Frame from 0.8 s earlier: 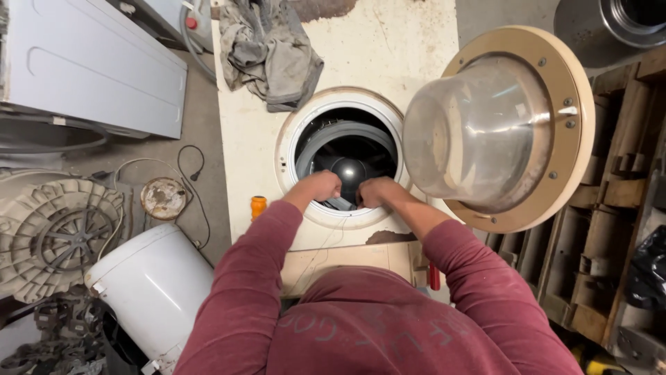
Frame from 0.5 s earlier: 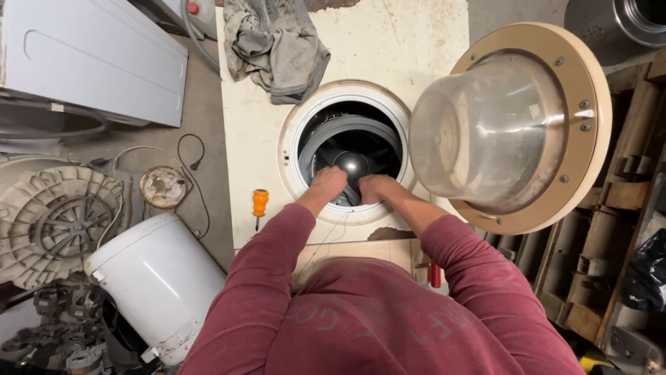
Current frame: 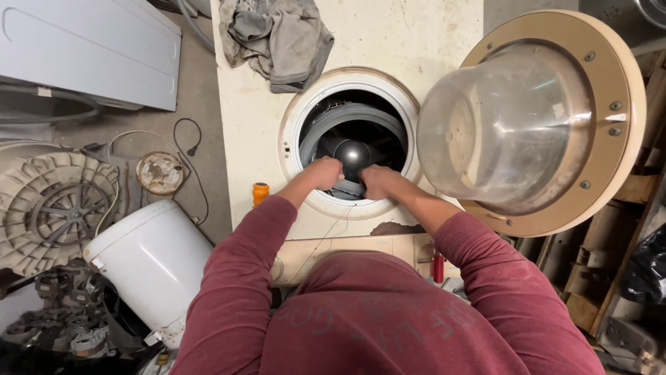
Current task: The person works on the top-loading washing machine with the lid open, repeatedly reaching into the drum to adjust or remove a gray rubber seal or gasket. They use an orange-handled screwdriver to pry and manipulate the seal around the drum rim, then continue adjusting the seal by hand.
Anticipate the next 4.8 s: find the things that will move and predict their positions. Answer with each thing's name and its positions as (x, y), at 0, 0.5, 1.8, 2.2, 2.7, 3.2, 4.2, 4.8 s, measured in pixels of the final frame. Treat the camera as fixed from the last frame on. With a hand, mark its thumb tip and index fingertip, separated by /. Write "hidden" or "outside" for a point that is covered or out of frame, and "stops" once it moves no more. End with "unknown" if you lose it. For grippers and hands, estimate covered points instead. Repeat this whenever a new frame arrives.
gray rubber gasket: (352, 112) (350, 110) (349, 104) (346, 107) (338, 108) (338, 109) (314, 93) (321, 98)
left hand: (343, 177)/(339, 175) (338, 183)/(333, 182) (343, 184)/(337, 180) (347, 184)/(336, 182) (291, 223)/(286, 208) (315, 279)/(314, 274) (284, 242)/(294, 236) (298, 259)/(297, 257)
right hand: (369, 193)/(364, 185) (360, 189)/(355, 177) (347, 190)/(352, 175) (352, 186)/(354, 179) (347, 186)/(351, 181) (344, 186)/(352, 181) (330, 172)/(339, 168) (334, 180)/(342, 174)

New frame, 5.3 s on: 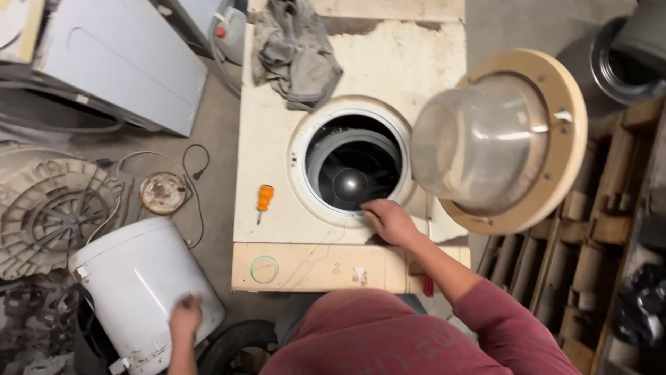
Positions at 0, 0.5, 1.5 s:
stubby orange-handled screwdriver: (264, 201) (263, 195) (371, 244)
long red-handled screwdriver: (428, 279) (429, 255) (391, 252)
left hand: (202, 292)/(194, 295) (280, 210)/(265, 181) (370, 253)/(361, 238)
right hand: (366, 216)/(365, 209) (430, 270)/(444, 269) (381, 259)/(390, 252)

